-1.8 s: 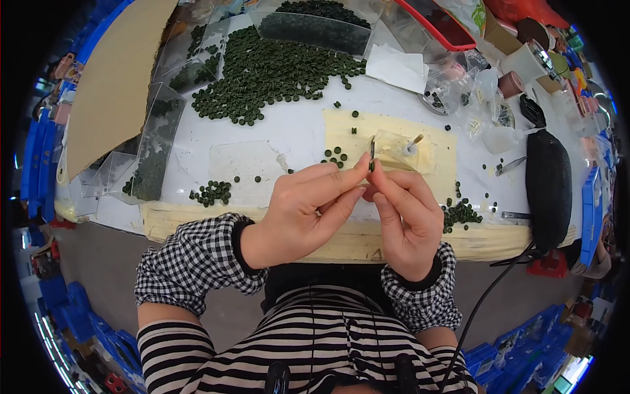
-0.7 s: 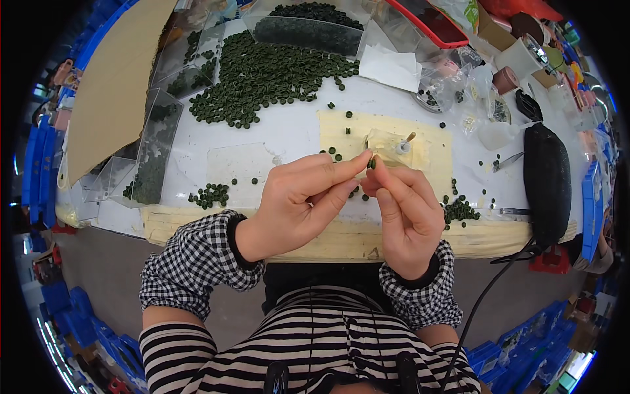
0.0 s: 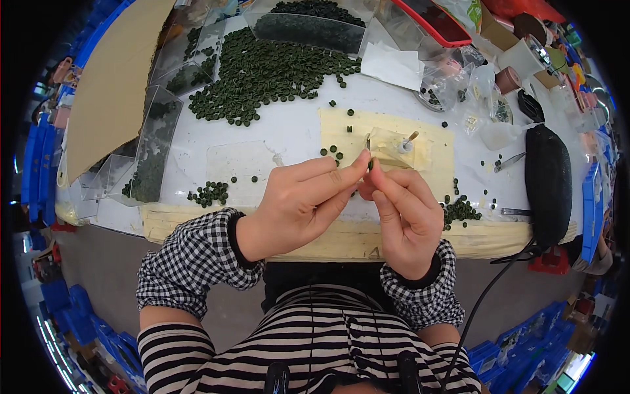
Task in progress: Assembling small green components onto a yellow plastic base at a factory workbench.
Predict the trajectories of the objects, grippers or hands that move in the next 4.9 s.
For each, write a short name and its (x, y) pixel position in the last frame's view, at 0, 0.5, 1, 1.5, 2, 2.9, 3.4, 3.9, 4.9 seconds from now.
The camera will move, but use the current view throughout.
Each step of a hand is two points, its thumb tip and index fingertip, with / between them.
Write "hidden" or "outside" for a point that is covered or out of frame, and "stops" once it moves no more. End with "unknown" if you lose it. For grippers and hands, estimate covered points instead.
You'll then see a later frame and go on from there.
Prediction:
small green spool-shaped component: (370, 164) (365, 168) (365, 168) (364, 165) (336, 162) hidden hidden hidden hidden
left hand: (346, 184)/(372, 154) (348, 181)/(363, 158) (349, 180)/(362, 159) (346, 175)/(357, 154) (326, 166)/(328, 155) (268, 93)/(287, 87) (255, 88)/(278, 84) (248, 88)/(270, 89) (340, 156)/(357, 159)
right hand: (372, 193)/(371, 162) (372, 191)/(370, 163) (371, 192)/(370, 164) (373, 190)/(372, 162) (346, 195)/(349, 182) (370, 182)/(372, 169) (352, 186)/(349, 170) (296, 201)/(288, 181) (360, 171)/(361, 152)

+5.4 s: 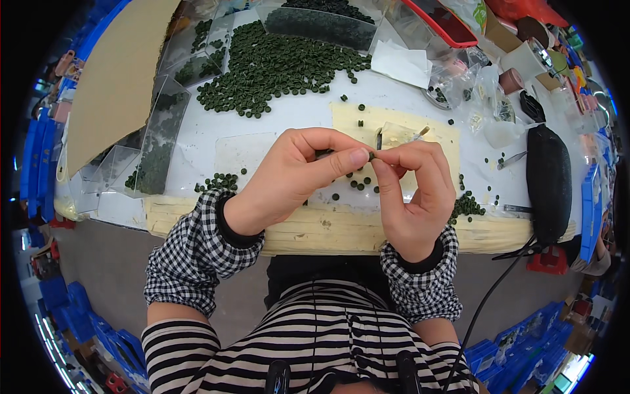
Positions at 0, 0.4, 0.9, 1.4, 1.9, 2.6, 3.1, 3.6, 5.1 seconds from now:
small green disc cap: hidden hidden hidden hidden hidden hidden hidden (433, 177) (378, 163)
wood-handled glue needle: (423, 132) (423, 132) (422, 140) (421, 150) (402, 147) (426, 136) stops
left hand: (360, 157)/(369, 156) (356, 169)/(367, 149) (357, 157)/(363, 148) (361, 167)/(369, 156) (361, 171)/(369, 157) (361, 166)/(368, 158) (355, 158)/(362, 151) (355, 157)/(361, 148) (360, 174)/(369, 159)
right hand: (376, 161)/(382, 155) (375, 160)/(382, 156) (431, 132)/(437, 120) (435, 141)/(432, 137) (417, 138)/(409, 137) (452, 144)/(461, 138) (458, 193)/(464, 193) (431, 186)/(437, 181) (380, 176)/(381, 162)

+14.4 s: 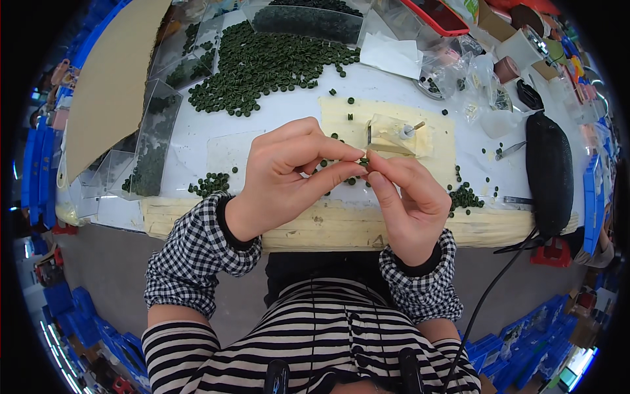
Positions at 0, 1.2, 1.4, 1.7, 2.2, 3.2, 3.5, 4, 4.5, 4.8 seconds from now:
small green round component: (362, 162) (361, 156) (360, 155) (360, 154) (361, 149) (373, 147) (363, 147) (336, 160) (320, 144) (320, 142)
small green disc cap: (365, 162) (363, 155) (362, 154) (362, 154) (364, 149) (375, 147) (365, 147) hidden hidden hidden
left hand: (352, 172)/(358, 153) (351, 168)/(349, 152) (350, 167)/(348, 152) (347, 167)/(348, 151) (348, 160)/(361, 141) (353, 176)/(375, 134) (349, 162)/(364, 134) (327, 167)/(331, 153) (313, 155)/(315, 140) (314, 152)/(316, 137)
right hand: (371, 178)/(370, 154) (369, 177)/(368, 150) (368, 177)/(367, 150) (366, 178)/(368, 150) (369, 176)/(369, 151) (373, 176)/(374, 148) (369, 175)/(368, 147) (406, 281)/(410, 280) (421, 377)/(426, 374) (422, 377)/(428, 376)

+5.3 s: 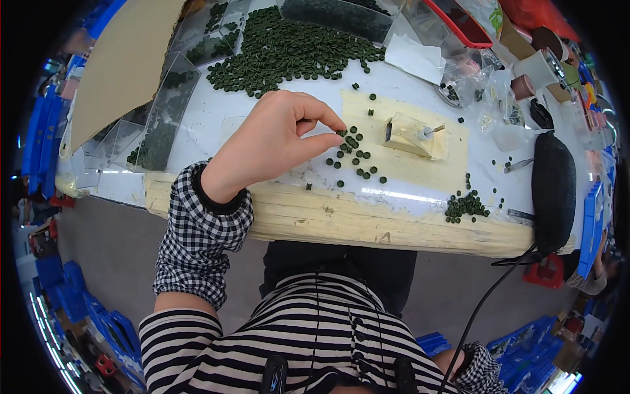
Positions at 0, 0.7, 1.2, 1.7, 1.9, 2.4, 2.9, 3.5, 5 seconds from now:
small green round component: (342, 133) (341, 146) hidden hidden hidden hidden hidden hidden hidden
left hand: (333, 143)/(336, 129) (330, 154)/(333, 140) (310, 72)/(324, 81) (227, 41)/(262, 46) unknown
right hand: (412, 381)/(417, 382) (417, 331)/(420, 336) (386, 275)/(382, 265) (286, 329)/(292, 318) (296, 291)/(303, 282) (312, 245)/(320, 241) stops

